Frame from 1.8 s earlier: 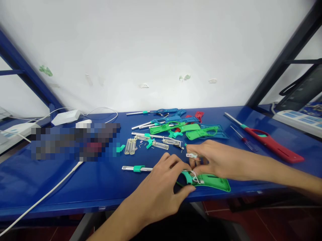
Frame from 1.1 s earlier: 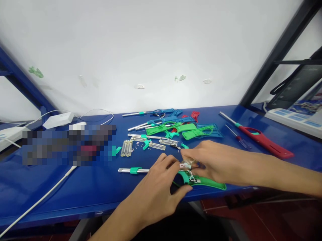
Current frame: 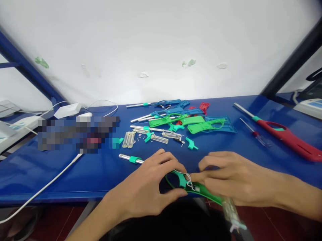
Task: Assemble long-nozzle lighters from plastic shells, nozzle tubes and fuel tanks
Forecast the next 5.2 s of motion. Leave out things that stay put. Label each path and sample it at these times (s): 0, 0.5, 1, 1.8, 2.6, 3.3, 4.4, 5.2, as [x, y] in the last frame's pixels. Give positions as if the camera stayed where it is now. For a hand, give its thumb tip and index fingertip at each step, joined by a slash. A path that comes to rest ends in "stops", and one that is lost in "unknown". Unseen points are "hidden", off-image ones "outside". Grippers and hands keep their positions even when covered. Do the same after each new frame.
open green lighter body with metal nozzle: [180, 179] [173, 182] [173, 182] [175, 183] [175, 182] [175, 180] [178, 181] [181, 184]
clear fuel tank with white valve: [230, 212] [224, 217] [222, 221] [227, 226] [224, 232] [227, 221] [224, 205] [224, 202]
left hand: [185, 192]/[187, 179] [177, 195]/[180, 179] [177, 198]/[180, 181] [178, 196]/[181, 180] [179, 195]/[181, 179] [179, 193]/[181, 178] [183, 168]/[188, 180] unknown
right hand: [205, 183]/[205, 191] [200, 188]/[209, 198] [206, 192]/[203, 198] [205, 195]/[203, 199] [209, 196]/[208, 212] [207, 186]/[208, 196] [201, 194]/[215, 201] [203, 192]/[221, 201]

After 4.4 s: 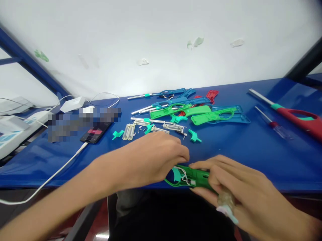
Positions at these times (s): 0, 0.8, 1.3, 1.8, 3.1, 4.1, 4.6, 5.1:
open green lighter body with metal nozzle: [177, 174] [181, 177] [182, 176] [185, 177] [188, 176] [180, 167] [182, 172] [184, 171]
clear fuel tank with white valve: [226, 201] [227, 197] [227, 202] [228, 205] [226, 205] [233, 167] [221, 169] [216, 166]
right hand: [202, 188]/[217, 196] [204, 185]/[223, 197] [204, 187]/[224, 198] [203, 185]/[222, 199] [207, 180]/[209, 190] [210, 171]/[225, 170] [216, 177]/[215, 173] [216, 170]/[209, 166]

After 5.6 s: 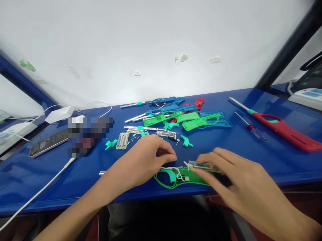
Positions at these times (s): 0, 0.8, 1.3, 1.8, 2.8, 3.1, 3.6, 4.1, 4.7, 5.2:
open green lighter body with metal nozzle: [172, 175] [173, 180] [175, 165] [174, 167] [174, 168] [175, 167] [175, 169] [176, 170] [176, 172] [176, 169]
clear fuel tank with white valve: [202, 167] [202, 169] [202, 159] [200, 158] stops
left hand: [177, 157]/[178, 167] [172, 165]/[179, 172] [177, 150]/[181, 155] [176, 153]/[178, 157] [176, 153]/[169, 159] [175, 153]/[169, 160] [174, 155]/[170, 161] [174, 158]/[169, 165] [176, 158]/[168, 168] [179, 156]/[182, 155]
right hand: [198, 171]/[197, 164] [196, 170]/[195, 167] [195, 157]/[197, 155] [193, 158]/[193, 156] [193, 159]/[193, 155] [193, 159]/[194, 154] [194, 161]/[192, 155] [197, 160]/[192, 153] [196, 161]/[190, 153] [198, 159]/[193, 154]

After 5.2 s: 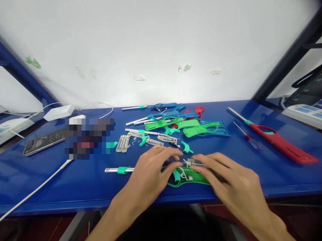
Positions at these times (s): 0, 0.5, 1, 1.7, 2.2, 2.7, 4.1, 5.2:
left hand: [180, 162]/[183, 161] [179, 162]/[182, 167] [181, 177]/[180, 162] [177, 183]/[179, 166] [177, 184]/[179, 166] [176, 183]/[179, 167] [173, 182]/[184, 171] [173, 181]/[184, 175]
right hand: [198, 166]/[194, 160] [198, 167]/[193, 160] [196, 169]/[191, 161] [191, 158]/[197, 167] [190, 159]/[194, 166] [191, 162]/[190, 165] [207, 176]/[186, 169] [214, 177]/[183, 168]

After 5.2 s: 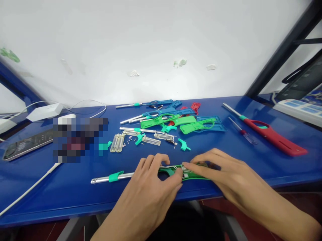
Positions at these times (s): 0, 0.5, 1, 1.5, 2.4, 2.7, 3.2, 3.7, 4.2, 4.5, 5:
clear fuel tank with white valve: [197, 167] [196, 169] [195, 173] [194, 172] [196, 171] stops
green plastic shell cover: [197, 125] [197, 125] [197, 125] [197, 125] [197, 125] [197, 125] [193, 128] [263, 134] [190, 161] [189, 177] [191, 169]
left hand: [171, 180]/[182, 173] [174, 182]/[182, 173] [159, 182]/[170, 173] [169, 193]/[170, 177] [163, 185]/[169, 171] [124, 152]/[127, 140] [109, 140]/[112, 123] [142, 159]/[151, 127] [134, 161]/[159, 149] [147, 171]/[159, 162] [150, 169]/[161, 157]
right hand: [211, 173]/[180, 165] [198, 190]/[183, 167] [203, 184]/[183, 167] [210, 186]/[181, 175] [198, 178]/[193, 159] [207, 153]/[197, 141] [189, 131]/[184, 129] [276, 125]/[278, 120] [210, 167]/[208, 145] [208, 184]/[193, 159] [210, 171]/[201, 153]

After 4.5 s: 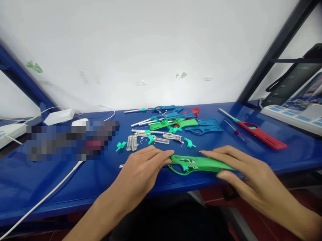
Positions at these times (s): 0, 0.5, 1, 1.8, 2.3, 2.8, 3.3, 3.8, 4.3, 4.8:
green plastic shell cover: [200, 163] [200, 159] [228, 119] [200, 166] [194, 191] [196, 192] [209, 179] [201, 163] [193, 166] [192, 167]
left hand: [169, 159]/[176, 153] [166, 161]/[175, 151] [171, 160]/[177, 157] [166, 162]/[177, 162] [165, 165]/[176, 164] [178, 176]/[178, 166] [176, 173]/[179, 166] [179, 175]/[177, 164] [166, 164]/[171, 160] [163, 165]/[170, 161]
right hand: [214, 168]/[201, 151] [214, 161]/[206, 148] [233, 134]/[220, 138] [199, 166]/[199, 168] [206, 173]/[184, 164] [212, 184]/[183, 166] [210, 181]/[195, 174] [204, 170]/[207, 158] [194, 172]/[194, 159] [194, 174]/[190, 160]

